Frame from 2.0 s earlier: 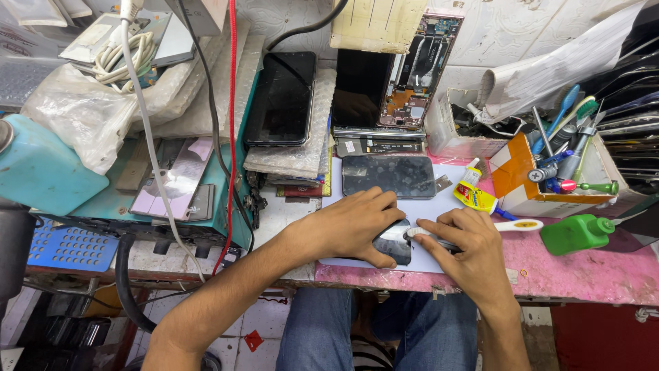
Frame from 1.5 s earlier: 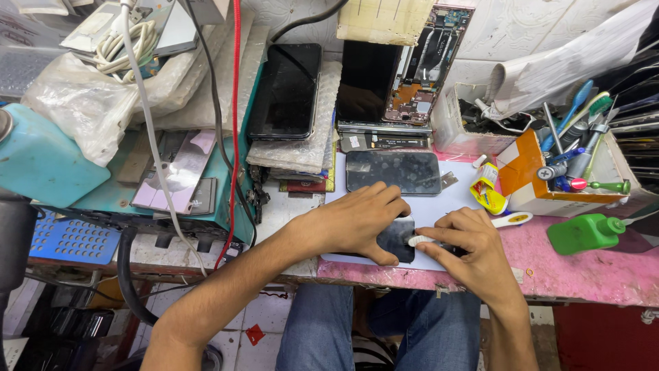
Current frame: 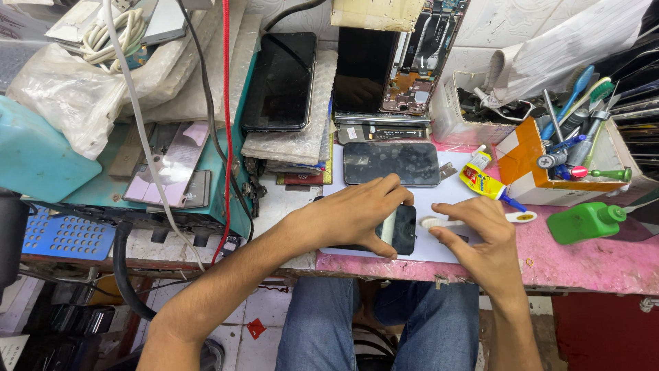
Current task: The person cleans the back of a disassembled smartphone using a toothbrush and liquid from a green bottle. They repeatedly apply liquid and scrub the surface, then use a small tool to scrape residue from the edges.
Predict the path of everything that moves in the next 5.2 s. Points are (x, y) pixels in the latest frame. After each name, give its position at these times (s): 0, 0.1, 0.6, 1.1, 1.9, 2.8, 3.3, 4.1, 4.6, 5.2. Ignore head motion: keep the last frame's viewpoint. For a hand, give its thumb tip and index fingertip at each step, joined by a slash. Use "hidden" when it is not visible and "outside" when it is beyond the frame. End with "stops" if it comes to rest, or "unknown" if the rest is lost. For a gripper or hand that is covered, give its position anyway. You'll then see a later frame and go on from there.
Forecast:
white toothbrush: (480, 220) (471, 221) (470, 222) (469, 222) (471, 221) (467, 223) (470, 222) (467, 222) (482, 219) (488, 219)
right hand: (433, 233)/(437, 210) (427, 237)/(430, 220) (424, 242)/(423, 228) (428, 243)/(429, 225) (423, 239)/(423, 222) (420, 246)/(418, 229) (426, 241)/(426, 223) (420, 243)/(419, 226) (433, 227)/(440, 208) (445, 222)/(455, 204)

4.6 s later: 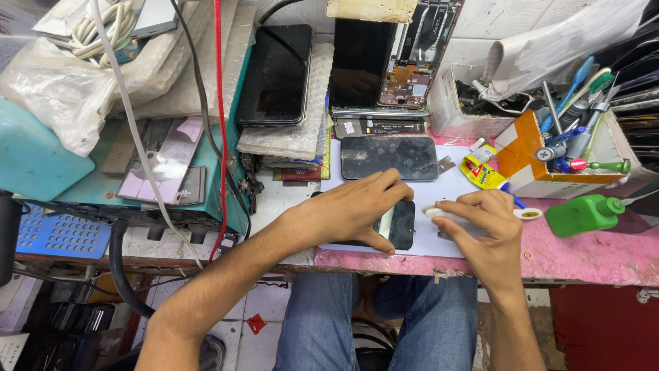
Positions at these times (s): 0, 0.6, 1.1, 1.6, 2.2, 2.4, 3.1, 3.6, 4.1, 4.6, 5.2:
white toothbrush: (483, 213) (488, 214) (487, 218) (485, 215) (478, 218) (482, 218) (522, 228) (536, 248) (537, 246) (533, 246) (531, 239)
left hand: (389, 254)/(407, 199) (386, 256)/(410, 200) (394, 248)/(407, 199) stops
right hand: (433, 222)/(440, 203) (445, 217)/(455, 199) (440, 224)/(449, 205) (435, 223)/(443, 204) (418, 241)/(425, 229) (422, 232)/(430, 217) (472, 201)/(485, 196) (480, 214)/(486, 197) (464, 212)/(468, 203) (476, 212)/(482, 201) (472, 217)/(464, 196)

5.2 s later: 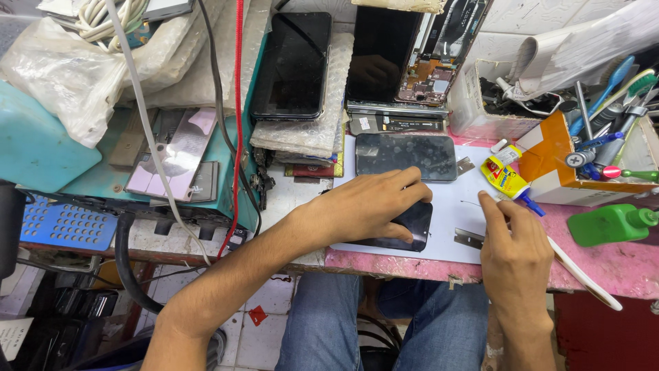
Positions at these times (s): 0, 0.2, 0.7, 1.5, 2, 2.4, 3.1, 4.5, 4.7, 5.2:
right hand: (491, 222)/(484, 199) (481, 220)/(474, 203) (465, 207)/(463, 198) (436, 225)/(437, 214) (431, 227)/(431, 220) (435, 225)/(434, 215) (436, 224)/(433, 212) (434, 225)/(434, 216) (449, 221)/(448, 219) (438, 226)/(438, 221)

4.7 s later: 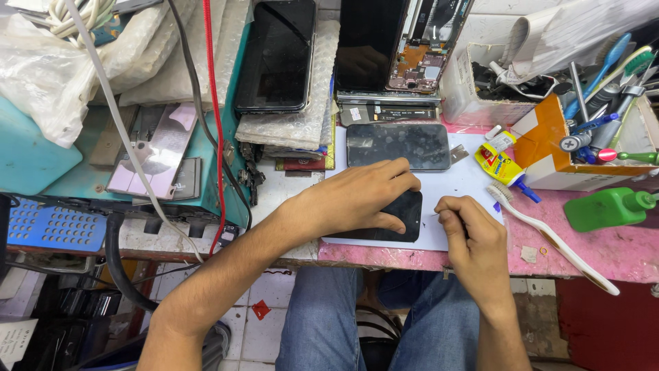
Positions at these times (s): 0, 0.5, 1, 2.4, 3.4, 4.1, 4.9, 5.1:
black phone display panel: (372, 216) (373, 216) (373, 215) (379, 204) stops
left hand: (402, 237)/(414, 189) (402, 236)/(414, 189) (401, 238)/(415, 188) (411, 185)/(394, 179) (411, 192)/(396, 183) stops

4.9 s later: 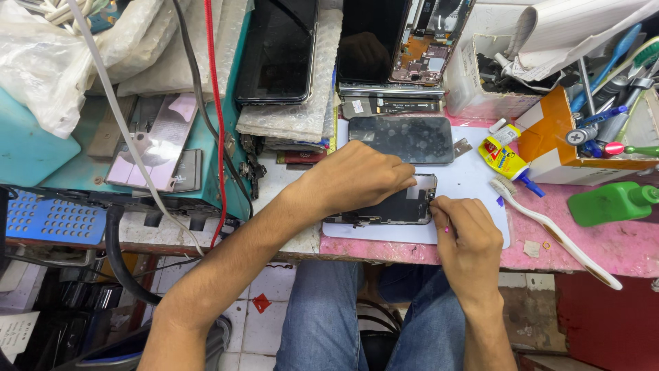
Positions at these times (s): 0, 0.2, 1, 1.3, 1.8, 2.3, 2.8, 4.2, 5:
right hand: (434, 209)/(438, 201) (450, 203)/(449, 198) (437, 206)/(435, 194) (436, 202)/(441, 192) (447, 200)/(450, 198) (444, 200)/(454, 193) (441, 201)/(448, 194) (433, 203)/(438, 198) (433, 201)/(442, 198)

